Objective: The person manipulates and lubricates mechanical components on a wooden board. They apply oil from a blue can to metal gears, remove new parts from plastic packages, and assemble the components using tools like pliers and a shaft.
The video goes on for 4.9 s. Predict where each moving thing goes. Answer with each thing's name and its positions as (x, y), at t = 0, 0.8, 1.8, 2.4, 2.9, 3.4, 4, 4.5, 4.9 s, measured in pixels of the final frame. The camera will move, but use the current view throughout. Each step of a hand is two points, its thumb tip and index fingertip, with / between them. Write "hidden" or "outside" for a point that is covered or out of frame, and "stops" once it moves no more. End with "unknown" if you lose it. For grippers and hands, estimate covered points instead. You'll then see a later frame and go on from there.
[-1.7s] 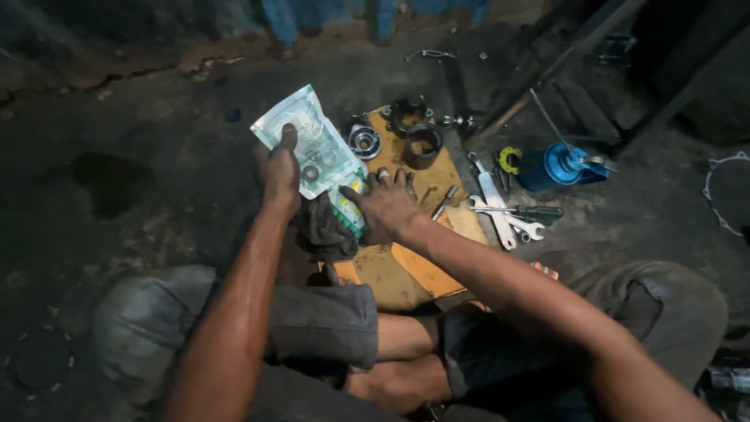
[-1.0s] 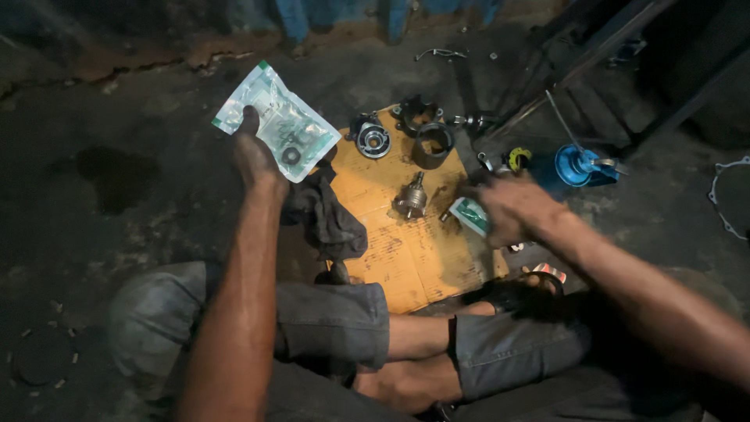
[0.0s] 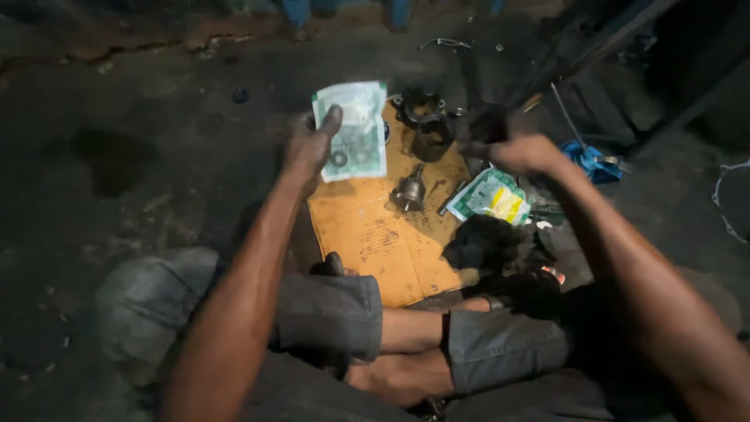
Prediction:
clear and green plastic parts packet: (352, 130) (347, 155) (348, 157) (340, 155) (343, 155) (353, 160) (399, 192) (409, 201) (394, 181)
green plastic packet with yellow label: (490, 198) (490, 198) (508, 158) (474, 143) stops
small metal collar ring: (339, 158) (337, 181) (336, 183) (332, 181) (333, 180) (342, 186) (387, 216) hidden hidden
left hand: (340, 113)/(339, 118) (342, 133)/(344, 136) (342, 135)/(343, 141) (336, 130)/(337, 133) (339, 130)/(338, 135) (348, 136)/(344, 142) (387, 159)/(386, 171) (402, 168)/(404, 166) (383, 155)/(392, 165)
right hand: (473, 152)/(476, 142) (476, 188)/(486, 174) (517, 135)/(529, 131) (506, 211)/(510, 199) (515, 186)/(521, 173) (518, 196)/(526, 194) (422, 185)/(418, 170) (425, 183)/(420, 170) (442, 170)/(435, 155)

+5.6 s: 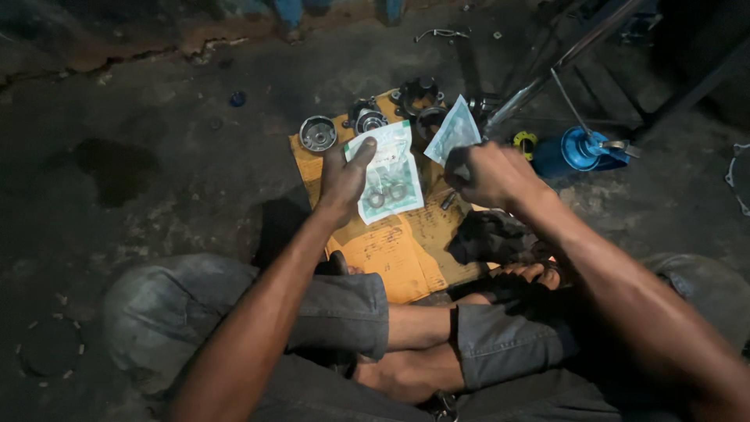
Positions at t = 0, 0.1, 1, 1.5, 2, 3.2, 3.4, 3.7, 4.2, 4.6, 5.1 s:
clear and green plastic parts packet: (386, 172) (390, 175) (401, 190) (404, 188) (389, 176) (385, 154) (384, 156) (376, 160) (379, 160) (396, 199) (387, 176)
small metal collar ring: (375, 200) (381, 203) (398, 211) (407, 215) (388, 197) hidden hidden (382, 179) (391, 178) (389, 167) (386, 154)
left hand: (373, 141)/(382, 142) (378, 144)/(386, 143) (388, 157)/(394, 156) (397, 160)/(387, 167) (376, 143)/(367, 143) (386, 158)/(391, 150) (378, 181)/(381, 158) (369, 180)/(373, 155) (296, 124)/(394, 130) (347, 129)/(413, 150) (356, 127)/(397, 130)
right hand: (450, 178)/(448, 161) (431, 177)/(436, 151) (402, 194)/(413, 169) (399, 188)/(407, 178) (409, 189)/(406, 178) (408, 187)/(400, 168) (428, 183)/(407, 162) (446, 183)/(412, 161) (424, 178)/(417, 156) (429, 182)/(388, 166) (434, 145)/(409, 145)

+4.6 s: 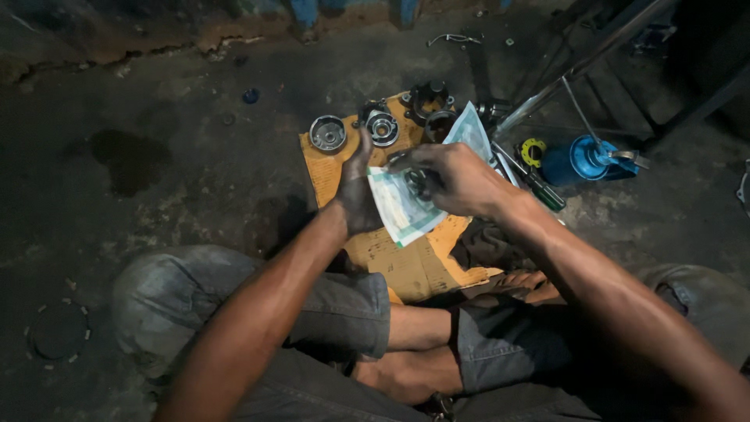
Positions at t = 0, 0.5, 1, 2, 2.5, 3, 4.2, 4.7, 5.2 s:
clear and green plastic parts packet: (404, 199) (395, 176) (389, 159) (210, 97) stops
small metal collar ring: (398, 168) (395, 155) (406, 163) (427, 179) (414, 179) (385, 160) (414, 174) stops
small coil spring: (416, 168) (421, 170) (425, 172) (427, 185) (423, 179) (420, 172) (425, 174) hidden hidden
left hand: (358, 130)/(423, 152) (366, 128)/(407, 132) (348, 117)/(376, 110) (422, 181)/(418, 162) (407, 176)/(414, 165) (378, 158)/(393, 146) (407, 172)/(409, 169) (408, 170)/(418, 169) (409, 174)/(415, 172)
right hand: (437, 184)/(397, 168) (444, 147)/(418, 147) (431, 154)/(409, 152) (427, 157)/(408, 145) (423, 160)/(409, 147) (425, 153)/(411, 154) (438, 189)/(412, 165) (446, 186)/(424, 158) (452, 180)/(425, 162)

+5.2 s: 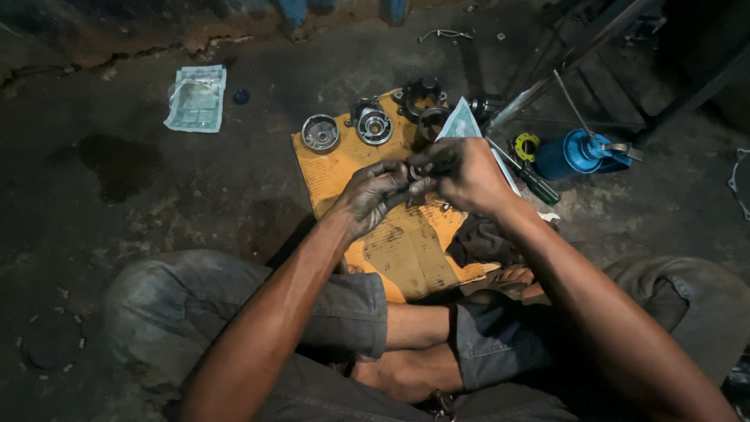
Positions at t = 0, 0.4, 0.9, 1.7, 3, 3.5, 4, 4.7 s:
left hand: (403, 171)/(409, 168) (405, 178)/(405, 172) (400, 164)/(408, 167) (401, 163)/(407, 174) (405, 155)/(406, 173) (424, 183)/(416, 172) (414, 186)/(405, 171) (413, 202)/(411, 172)
right hand: (446, 176)/(419, 159) (447, 178)/(426, 160) (423, 183)/(411, 160) (436, 184)/(417, 165) (440, 156)/(418, 137) (471, 156)/(447, 132) (436, 174)/(423, 151) (424, 187)/(416, 169)

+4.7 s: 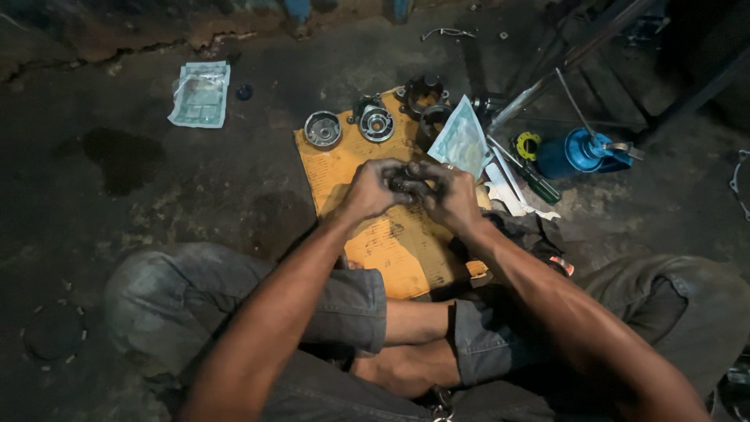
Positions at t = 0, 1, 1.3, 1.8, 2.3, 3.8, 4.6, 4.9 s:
dark cloth rag: (498, 234) (498, 234) (498, 234) (498, 234) (498, 234) (443, 158) (458, 182) (487, 199)
left hand: (412, 202)/(411, 172) (417, 203)/(413, 172) (421, 201)/(418, 171) (410, 198)/(408, 166) (410, 199)/(408, 166) (416, 188)/(439, 156) (357, 114)/(357, 127) (359, 130)/(363, 121)
right hand: (423, 186)/(416, 168) (428, 191)/(422, 179) (433, 199)/(435, 188) (417, 187)/(412, 169) (417, 191)/(410, 159) (449, 130)/(471, 108) (478, 162)/(476, 153) (497, 180)/(495, 171)

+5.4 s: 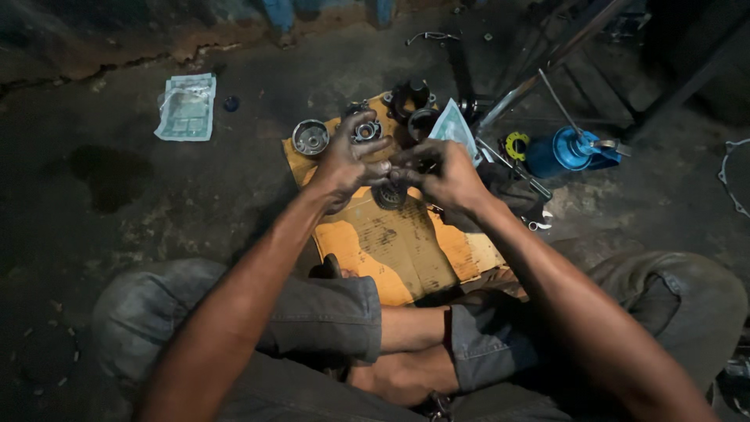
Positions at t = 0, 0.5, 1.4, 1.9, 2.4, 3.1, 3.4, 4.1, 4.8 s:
metal gear and shaft assembly: (389, 192) (389, 192) (389, 192) (389, 192) (389, 192) (395, 190) (390, 192) (420, 155) (429, 152)
hammer with steel head: hidden hidden (186, 143) (187, 153) (257, 136) (366, 162) (355, 168) (374, 183) (414, 170)
left hand: (383, 166)/(374, 114) (384, 165)/(380, 127) (276, 134)/(258, 117) (209, 175)/(179, 149) (266, 142)/(254, 136) (366, 182)/(351, 169) (369, 188)/(344, 165) (393, 201)/(383, 187) (424, 185)/(408, 170)
right hand: (401, 176)/(396, 161) (407, 169)/(402, 164) (426, 157)/(422, 155) (426, 150)/(419, 157) (435, 157)/(427, 153) (396, 189)/(403, 171) (392, 188)/(408, 175) (427, 148)/(441, 139) (438, 144)/(453, 134)

